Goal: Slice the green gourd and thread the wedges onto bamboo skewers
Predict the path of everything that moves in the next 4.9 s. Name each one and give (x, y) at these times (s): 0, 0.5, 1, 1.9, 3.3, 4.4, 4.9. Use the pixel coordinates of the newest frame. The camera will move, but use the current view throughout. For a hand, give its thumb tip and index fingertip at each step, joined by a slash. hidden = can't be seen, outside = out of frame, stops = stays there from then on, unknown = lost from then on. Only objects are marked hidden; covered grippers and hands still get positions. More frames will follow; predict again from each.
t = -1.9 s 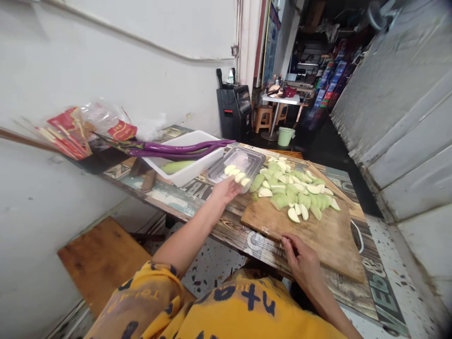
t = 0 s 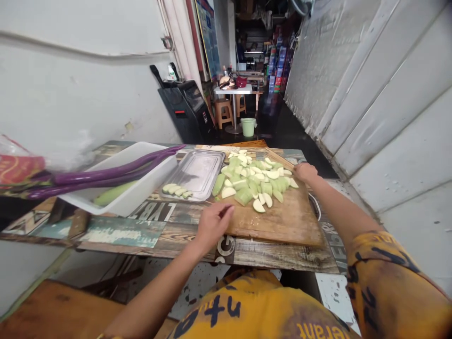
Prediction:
pale green gourd wedge: (258, 206) (258, 206) (259, 206) (258, 192) (258, 202) stops
left hand: (232, 208)/(234, 207) (267, 215)/(260, 206) (266, 214)/(262, 198) (258, 194)/(259, 188) (259, 196)/(262, 198) stops
right hand: (294, 171)/(296, 171) (296, 172)/(296, 173) (300, 171)/(297, 174) (274, 260)/(270, 249) (279, 262)/(276, 245) (276, 260)/(273, 245) (268, 240)/(263, 240)

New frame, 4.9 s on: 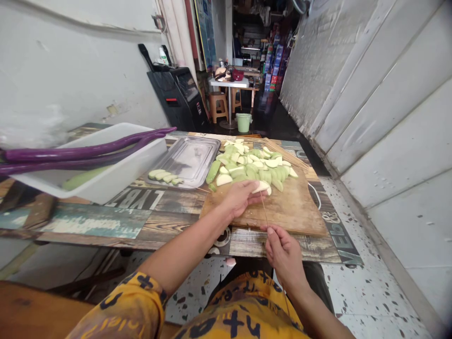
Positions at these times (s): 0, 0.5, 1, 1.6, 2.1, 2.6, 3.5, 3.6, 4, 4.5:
thin bamboo skewer: (272, 241) (273, 243) (275, 239) (275, 245) (274, 243) (272, 236) (272, 230) (272, 230) (275, 234) (280, 236)
pale green gourd wedge: (260, 187) (259, 186) (259, 187) (260, 189) (262, 189) (263, 189) (265, 192) (265, 192) (263, 188) (277, 205)
left hand: (260, 183)/(263, 183) (259, 182)/(261, 183) (259, 184)/(262, 184) (259, 185)/(262, 185) (261, 187)/(264, 186) (261, 187)/(264, 186) (264, 190)/(265, 188) (264, 191)/(266, 190) (260, 185)/(262, 185) (276, 199)/(278, 198)
right hand: (269, 227)/(262, 229) (272, 224)/(263, 227) (269, 219)/(264, 220) (270, 225)/(263, 228) (268, 220)/(262, 223) (265, 220)/(259, 221) (267, 213)/(262, 215) (267, 211)/(262, 214) (275, 236)/(268, 235) (277, 220)/(272, 222)

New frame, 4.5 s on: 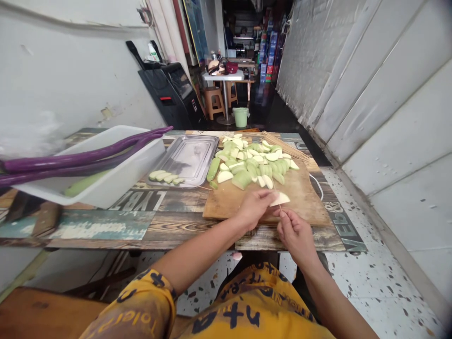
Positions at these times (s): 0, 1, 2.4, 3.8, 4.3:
thin bamboo skewer: (285, 229) (293, 243) (286, 241) (285, 227) (285, 221)
pale green gourd wedge: (280, 199) (289, 232) (281, 229) (280, 211) (282, 202)
pale green gourd wedge: (268, 181) (272, 175) (264, 177) (269, 181) (277, 189)
left hand: (278, 193)/(280, 192) (267, 178)/(269, 172) (260, 174)/(263, 174) (268, 180)/(268, 179) (275, 185)/(278, 185)
right hand: (281, 214)/(275, 216) (295, 246)/(284, 247) (288, 243)/(279, 247) (285, 226)/(277, 224) (284, 218)/(277, 216)

